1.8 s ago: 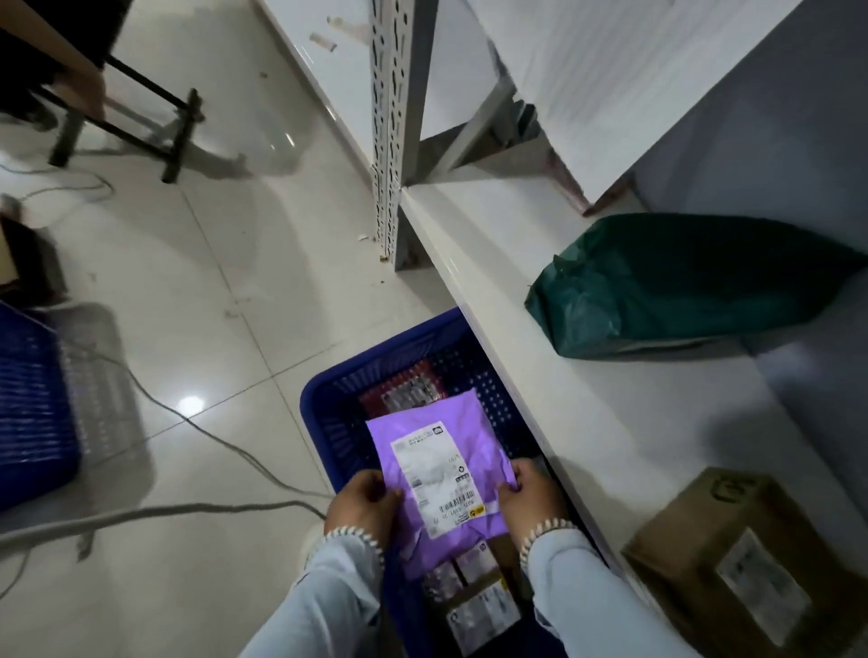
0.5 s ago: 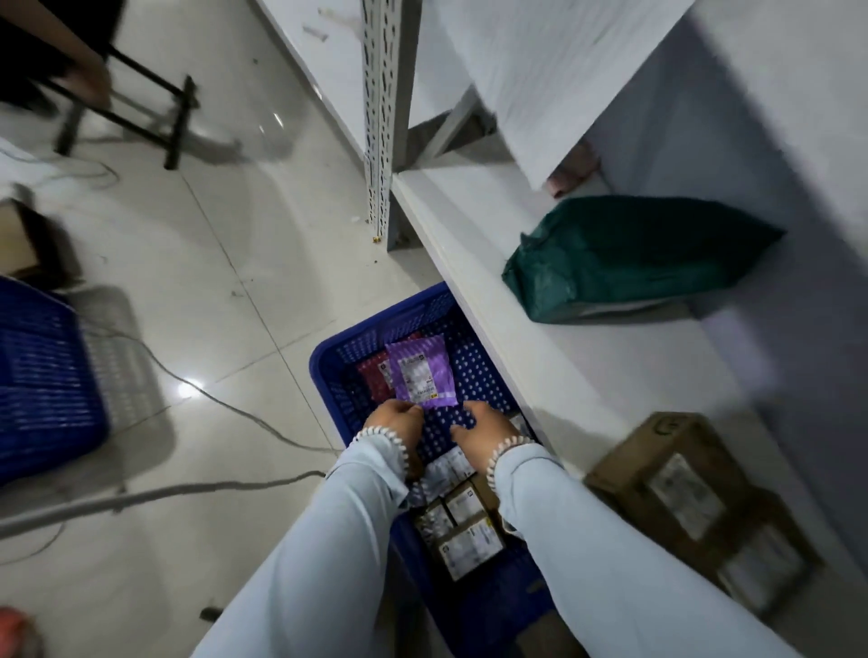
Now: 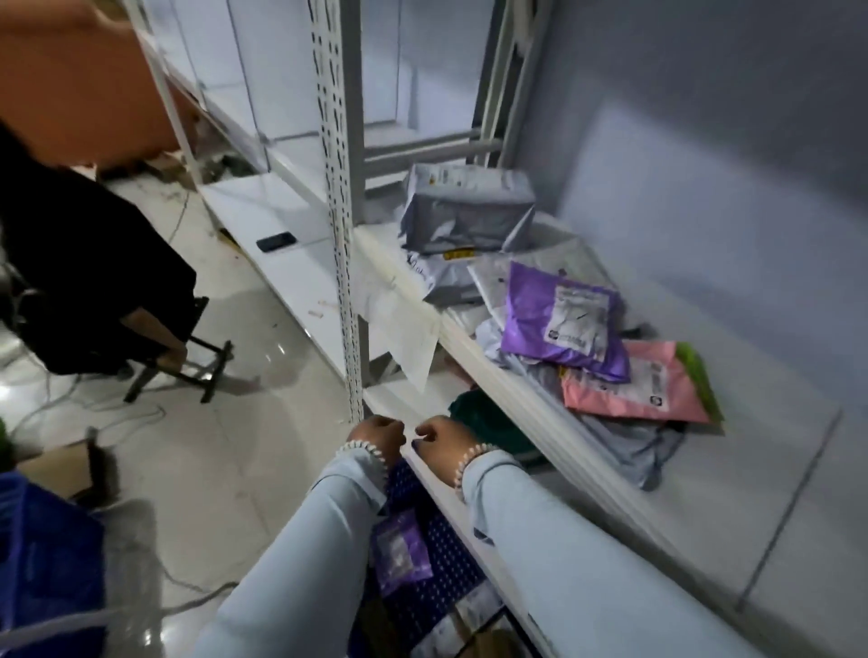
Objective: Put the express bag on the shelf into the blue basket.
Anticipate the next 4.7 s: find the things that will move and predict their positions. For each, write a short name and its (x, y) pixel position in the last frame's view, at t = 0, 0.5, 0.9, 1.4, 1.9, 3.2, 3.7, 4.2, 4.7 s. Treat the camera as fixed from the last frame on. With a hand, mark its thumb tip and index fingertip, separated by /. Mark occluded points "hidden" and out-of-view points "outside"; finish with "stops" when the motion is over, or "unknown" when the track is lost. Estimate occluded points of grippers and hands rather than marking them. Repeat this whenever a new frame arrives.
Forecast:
bright purple mailer bag: (563, 320) (564, 314) (561, 324) (489, 309) (364, 447) (408, 591) (433, 554) (428, 536) (428, 536)
left hand: (402, 431)/(406, 440) (520, 334)/(505, 317) (550, 318)/(541, 332) (468, 328)/(470, 326) (338, 475)/(335, 481) (379, 579)/(378, 579) (401, 550)/(403, 551) (411, 565)/(407, 562) (397, 576)/(398, 579)
right hand: (411, 443)/(414, 435) (620, 347)/(630, 339) (617, 327)/(619, 348) (554, 304)/(559, 309) (409, 450)/(405, 438) (433, 575)/(418, 571) (436, 565)/(439, 547) (432, 575)/(435, 557) (411, 581)/(415, 564)

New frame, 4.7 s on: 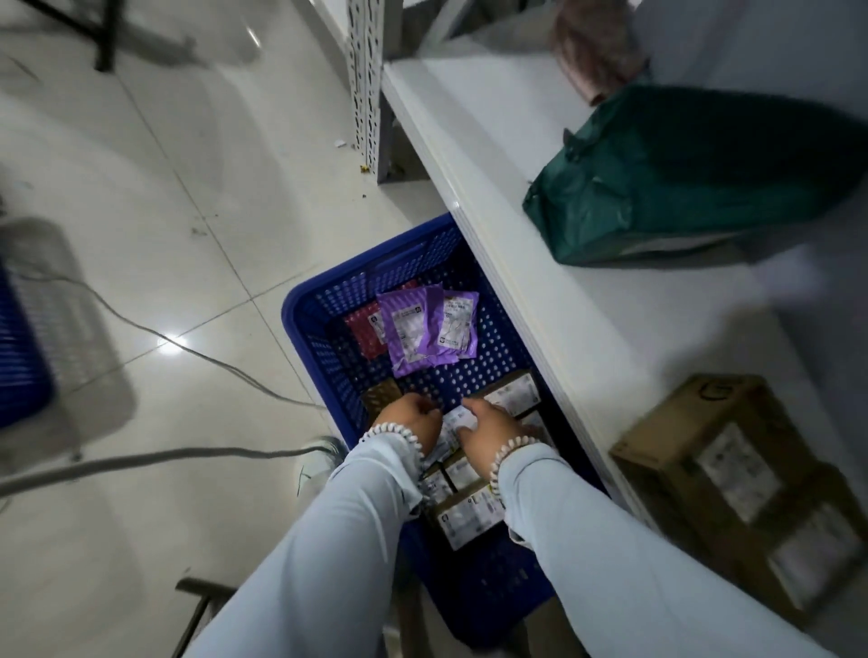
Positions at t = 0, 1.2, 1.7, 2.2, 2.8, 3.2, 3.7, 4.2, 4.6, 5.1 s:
pink mailer bag: hidden hidden hidden hidden hidden hidden outside (477, 433) (458, 425) (457, 384)

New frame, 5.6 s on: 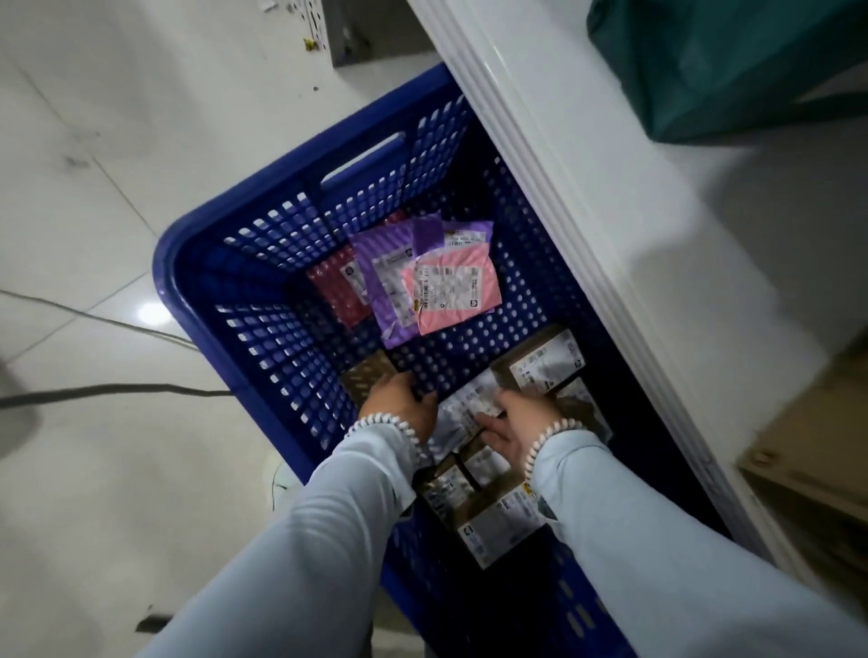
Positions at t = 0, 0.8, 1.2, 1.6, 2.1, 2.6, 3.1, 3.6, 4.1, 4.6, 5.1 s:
white padded mailer: hidden hidden hidden hidden hidden hidden hidden outside outside (621, 177) (442, 359)
left hand: (436, 395)/(424, 389) outside unknown
right hand: (494, 396)/(493, 386) outside unknown

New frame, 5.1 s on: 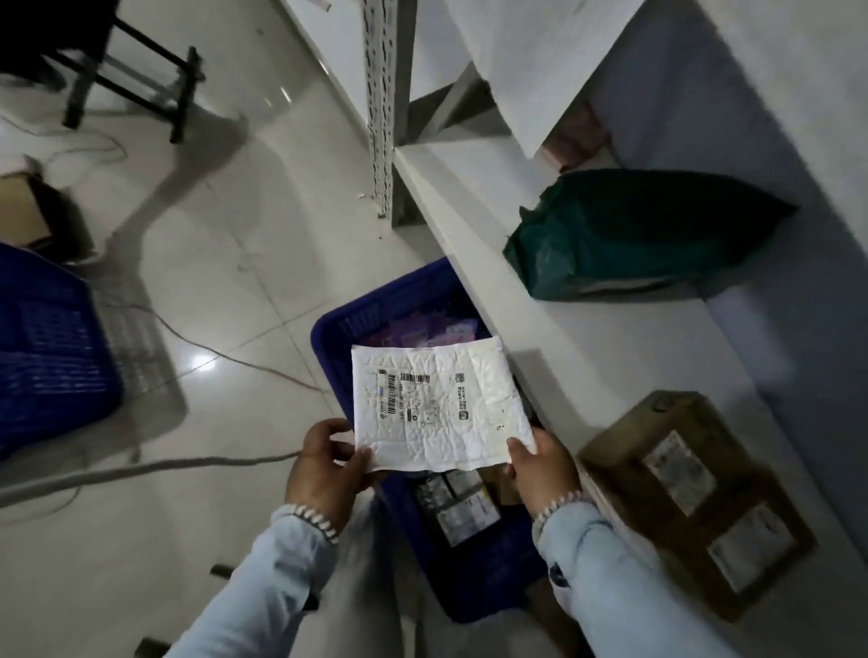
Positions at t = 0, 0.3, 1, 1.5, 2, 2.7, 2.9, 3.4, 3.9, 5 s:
white padded mailer: (438, 406) (446, 406) (430, 365) stops
left hand: (365, 450)/(354, 427) (391, 428)/(402, 417) (417, 406)/(404, 397) (433, 411)/(425, 417) (558, 396)/(542, 387) outside outside outside outside outside
right hand: (514, 441)/(501, 441) (499, 429)/(494, 425) (450, 395)/(468, 387) (460, 409)/(462, 401) (557, 391)/(529, 388) outside outside outside outside outside

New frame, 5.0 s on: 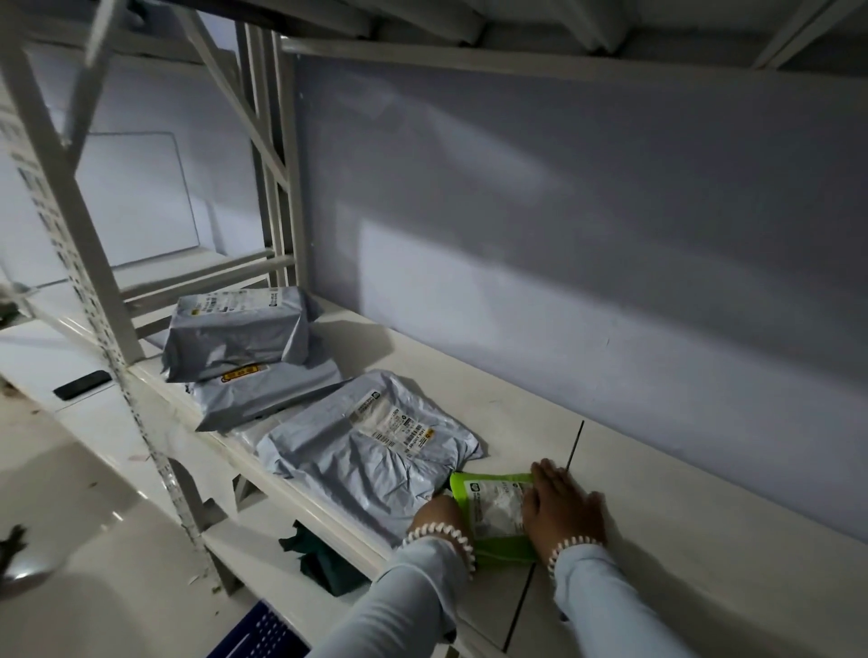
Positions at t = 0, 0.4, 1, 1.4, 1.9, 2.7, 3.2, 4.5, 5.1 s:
lime green mailer bag: (505, 514) (549, 509) (497, 513) (466, 505) (248, 589) outside outside outside outside
left hand: (443, 501)/(443, 500) (458, 491)/(447, 478) (461, 511)/(457, 503) (416, 508)/(433, 498) (176, 619)/(169, 630) outside outside (214, 634)/(219, 645) (272, 469)/(275, 471)
right hand: (531, 484)/(533, 459) (448, 537)/(450, 475) (507, 494)/(522, 460) (525, 506)/(526, 498) (326, 582)/(315, 572) outside outside (227, 624)/(239, 607) (403, 516)/(402, 504)

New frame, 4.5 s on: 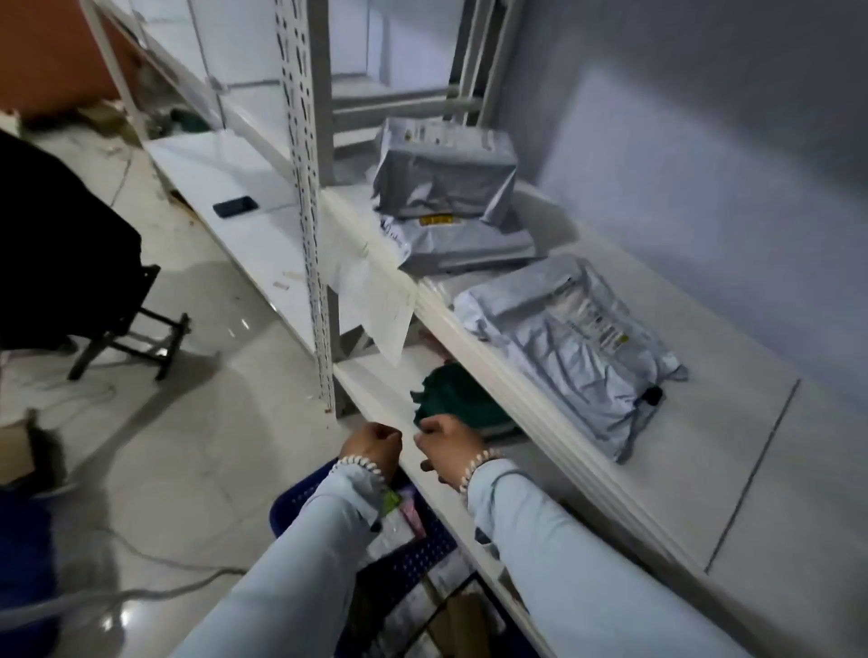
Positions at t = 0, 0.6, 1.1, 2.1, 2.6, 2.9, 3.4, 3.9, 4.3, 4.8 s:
large wrinkled gray mailer bag: (570, 346) (595, 322) (722, 469) (678, 446) (694, 446) (695, 479) (603, 368) (424, 420) (370, 545) (384, 551)
left hand: (400, 439)/(405, 449) (492, 315)/(493, 317) (690, 416)/(705, 380) (681, 407)/(679, 351) (694, 408)/(700, 341) (697, 438)/(653, 420) (611, 338)/(616, 362) (420, 365)/(420, 363) (349, 518)/(330, 533) (369, 521)/(370, 528)
right hand: (412, 436)/(415, 425) (607, 403)/(610, 391) (711, 561)/(742, 556) (706, 379)/(717, 350) (775, 437)/(795, 407) (779, 473)/(807, 440) (670, 372)/(634, 333) (422, 372)/(392, 386) (371, 523)/(368, 527) (384, 538)/(388, 550)

